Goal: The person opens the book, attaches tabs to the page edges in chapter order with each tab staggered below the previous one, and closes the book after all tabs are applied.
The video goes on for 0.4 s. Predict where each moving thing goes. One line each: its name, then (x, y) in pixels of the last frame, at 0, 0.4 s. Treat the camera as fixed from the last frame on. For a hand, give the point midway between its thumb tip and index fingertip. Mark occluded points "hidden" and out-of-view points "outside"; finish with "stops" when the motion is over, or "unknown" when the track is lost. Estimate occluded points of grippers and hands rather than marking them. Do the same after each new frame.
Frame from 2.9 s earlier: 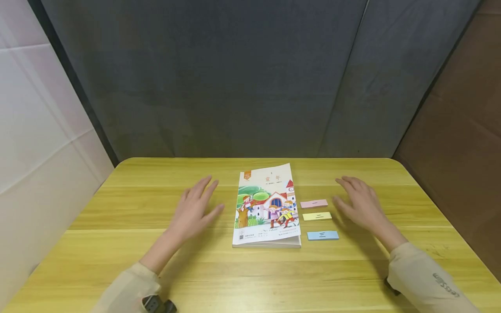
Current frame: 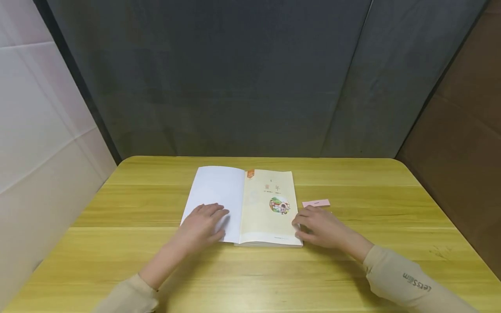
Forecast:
left hand: (216, 220) (239, 227)

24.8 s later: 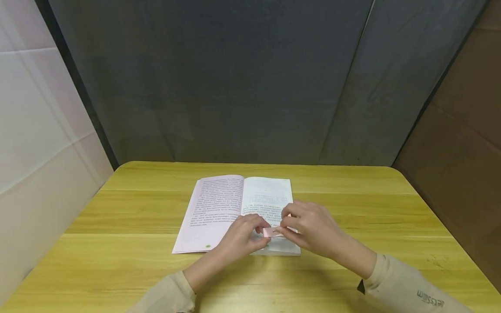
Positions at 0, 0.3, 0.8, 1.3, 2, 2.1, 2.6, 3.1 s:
pink sticky tab pad: (274, 233) (273, 234) (266, 241) (252, 259) (239, 273) stops
single pink sticky tab: (274, 230) (272, 227) (278, 216) (282, 205) (286, 197) (287, 197) (290, 197) (291, 192)
left hand: (259, 233) (256, 235) (247, 242) (232, 258) (219, 273) (218, 274) (219, 275) (242, 235)
right hand: (269, 229) (270, 228) (279, 216) (284, 205) (287, 197) (287, 196) (289, 196) (291, 191)

